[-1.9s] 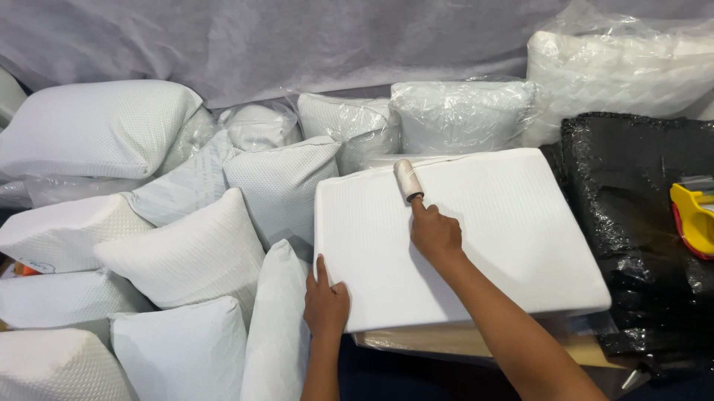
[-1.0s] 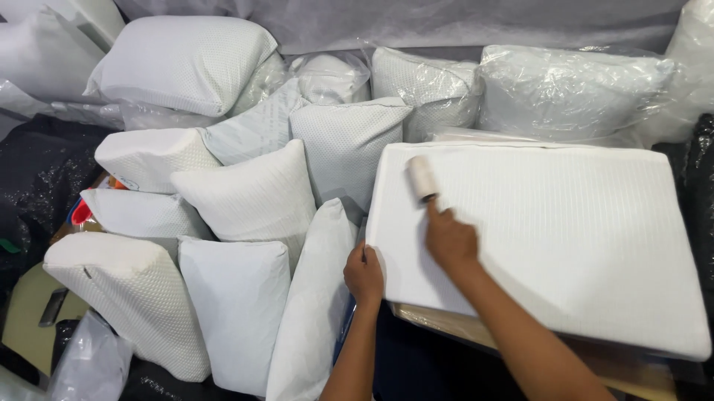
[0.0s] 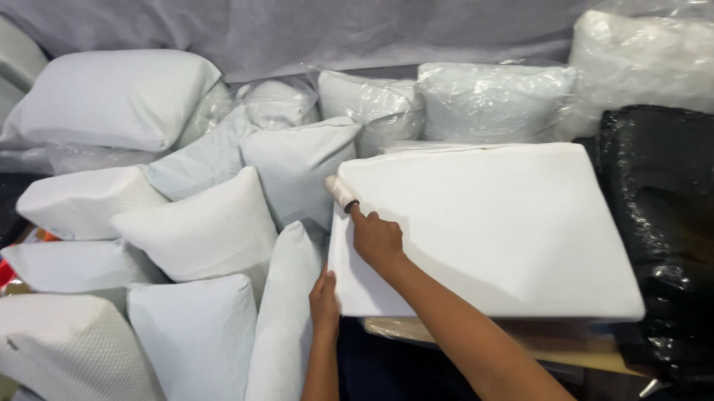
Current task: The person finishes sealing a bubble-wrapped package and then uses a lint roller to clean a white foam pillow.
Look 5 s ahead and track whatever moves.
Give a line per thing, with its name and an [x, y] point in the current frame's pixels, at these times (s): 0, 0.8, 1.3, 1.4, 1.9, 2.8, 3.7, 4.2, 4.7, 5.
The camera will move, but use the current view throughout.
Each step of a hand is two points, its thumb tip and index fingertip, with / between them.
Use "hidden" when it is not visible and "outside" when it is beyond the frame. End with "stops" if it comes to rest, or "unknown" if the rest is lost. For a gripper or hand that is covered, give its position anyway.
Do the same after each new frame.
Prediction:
lint roller: [344, 196] [569, 187] [557, 194] [586, 192] [322, 282] [449, 310] [541, 173] [358, 192] [568, 163] [436, 242]
left hand: [331, 274]/[330, 264] [334, 274]/[332, 265] [332, 272]/[334, 261] [327, 274]/[335, 263] [283, 296]/[316, 266] [340, 277]/[333, 263] [331, 279]/[327, 264] stops
right hand: [371, 228]/[361, 204] [564, 228]/[570, 219] [567, 236]/[567, 223] [582, 228]/[588, 220] [353, 312]/[345, 292] [480, 363]/[479, 333] [549, 209]/[554, 204] [385, 220]/[377, 201] [564, 194]/[572, 194] [467, 276]/[466, 254]

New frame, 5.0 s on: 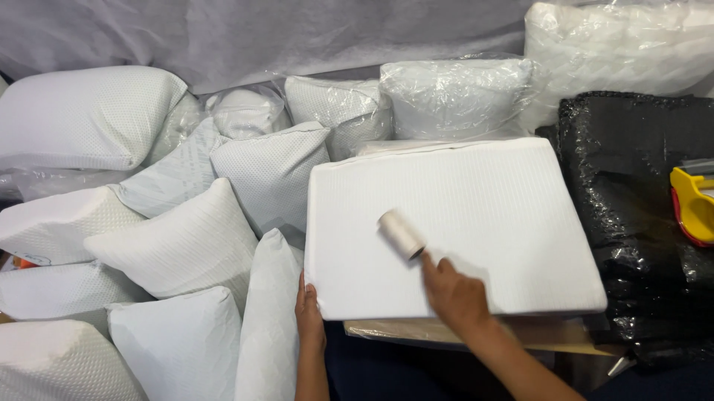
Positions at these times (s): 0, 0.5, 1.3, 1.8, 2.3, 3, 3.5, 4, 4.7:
white contoured foam pillow: [448, 229] [442, 233] [431, 228] [436, 224] [433, 226] [436, 225] [438, 223] [432, 219] [432, 222]
lint roller: [404, 237] [538, 224] [526, 213] [516, 213] [510, 204] [489, 170] [522, 186] [513, 176] [471, 248]
right hand: [436, 268]/[433, 246] [538, 263]/[551, 249] [529, 251]/[539, 236] [525, 252]/[532, 238] [525, 239]/[531, 223] [500, 204]/[506, 194] [530, 227]/[539, 209] [524, 211]/[527, 198] [504, 281]/[500, 262]

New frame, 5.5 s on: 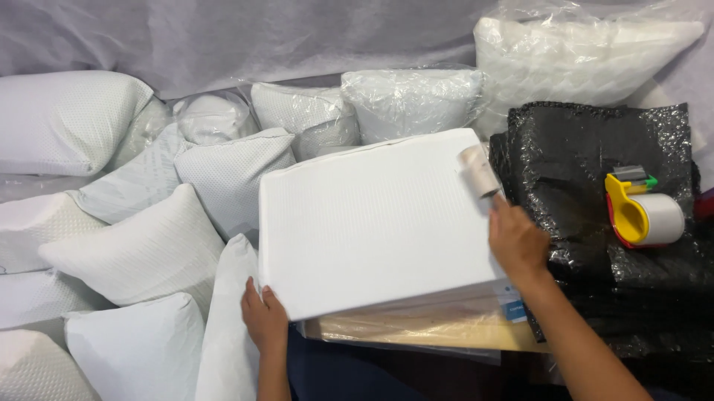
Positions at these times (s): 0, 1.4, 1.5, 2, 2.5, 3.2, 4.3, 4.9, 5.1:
white contoured foam pillow: [382, 223] [397, 221] [401, 219] [356, 225] [358, 228] [374, 216] [377, 231] [383, 234] [376, 187]
lint roller: [481, 176] [406, 236] [428, 202] [236, 303] [253, 186] [506, 199] [511, 149] [531, 139] [586, 81]
left hand: [267, 288]/[254, 276] [257, 285]/[258, 280] [271, 297]/[279, 290] [263, 308]/[264, 292] [260, 315]/[262, 301] [328, 286]/[306, 294] [354, 310]/[368, 311] [257, 216]/[257, 226] [241, 208]/[230, 206]
right hand: [496, 211]/[502, 197] [438, 261]/[434, 240] [445, 240]/[445, 222] [273, 291]/[265, 284] [283, 193]/[280, 189] [488, 249]/[505, 253] [503, 174]/[493, 194] [492, 178]/[507, 187] [517, 147]/[539, 152]

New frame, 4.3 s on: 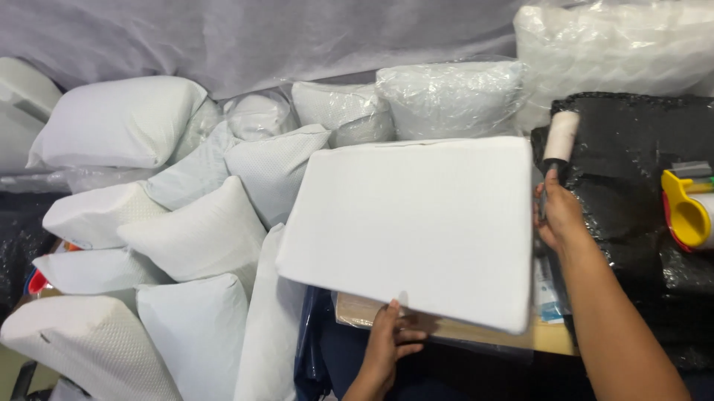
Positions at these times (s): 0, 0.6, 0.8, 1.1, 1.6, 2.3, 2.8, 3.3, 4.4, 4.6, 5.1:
white contoured foam pillow: [413, 226] [420, 229] [414, 182] [406, 156] [422, 175] [422, 194] [423, 227] [404, 205] [408, 220] [403, 221] [399, 220]
lint roller: [560, 145] [583, 134] [648, 71] [656, 51] [470, 157] [440, 216] [626, 175] [567, 175] [445, 257] [555, 229] [501, 196]
left hand: [388, 301]/[402, 304] [300, 207]/[299, 217] [286, 199]/[276, 198] [284, 218]/[251, 175] [297, 240]/[256, 191] [279, 238]/[272, 228] [281, 280]/[286, 280] [282, 272]/[283, 258] [285, 278]/[300, 266] [291, 274]/[298, 262] [286, 279]/[290, 268]
right hand: [550, 171]/[538, 192] [537, 176]/[554, 185] [566, 143]/[590, 148] [577, 138]/[599, 126] [479, 218]/[487, 207] [456, 273]/[463, 258] [597, 210]/[597, 207] [555, 219]/[569, 219] [460, 295]/[461, 288] [553, 266]/[559, 263] [509, 228]/[518, 223]

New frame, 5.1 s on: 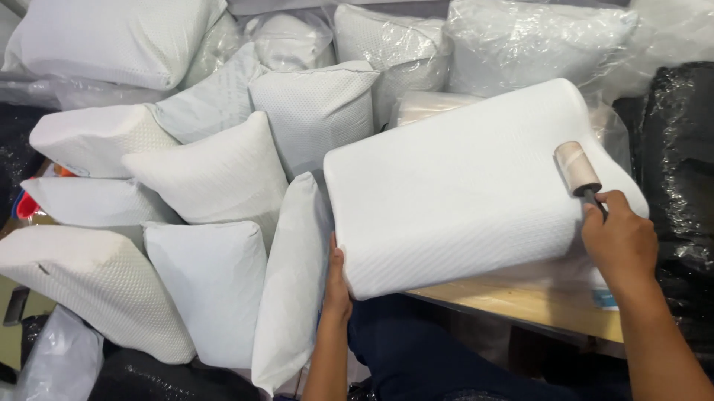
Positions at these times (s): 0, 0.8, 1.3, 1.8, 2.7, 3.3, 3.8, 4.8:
lint roller: [580, 174] [514, 173] [406, 200] [554, 119] [358, 205] [447, 220] [630, 182] [536, 226]
left hand: [341, 242]/[335, 227] [344, 245]/[333, 229] [352, 243]/[335, 226] [352, 243]/[337, 227] [353, 243]/[338, 226] [343, 218]/[333, 214] [350, 200]/[351, 195] [349, 203]/[339, 193]
right hand: [584, 211]/[592, 206] [529, 208]/[537, 203] [432, 230]/[431, 216] [557, 154]/[567, 154] [394, 229]/[388, 216] [478, 257]/[485, 244] [616, 227]/[641, 225] [559, 276]/[559, 277]

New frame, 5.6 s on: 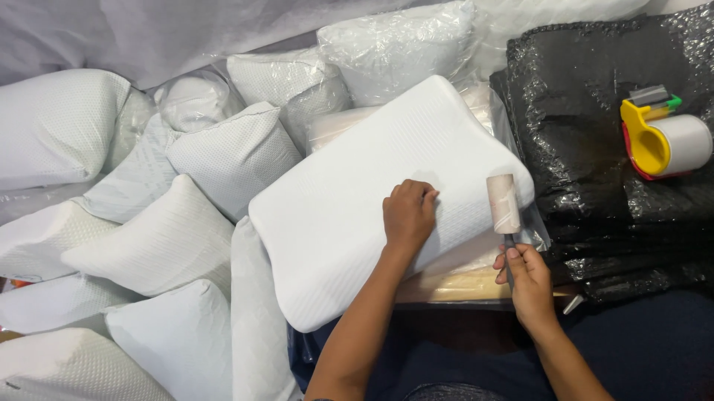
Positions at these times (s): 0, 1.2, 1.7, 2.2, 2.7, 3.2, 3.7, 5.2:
white contoured foam pillow: [385, 203] [354, 208] [332, 150] [345, 153] [340, 155] [303, 166] [304, 187] [321, 240]
lint roller: [504, 212] [520, 158] [477, 120] [285, 162] [322, 96] [481, 156] [422, 191] [484, 197]
left hand: [431, 193]/[429, 197] [252, 244]/[238, 230] [238, 242]/[200, 218] [241, 249]/[186, 219] [242, 246]/[180, 218] [196, 226]/[164, 218] [247, 281]/[264, 260] [292, 331]/[261, 331]
right hand: [514, 248]/[502, 250] [483, 196]/[495, 196] [472, 167]/[473, 166] [327, 207]/[326, 183] [361, 139]/[361, 129] [477, 189]/[483, 186] [426, 227]/[425, 223] [464, 232]/[465, 229]

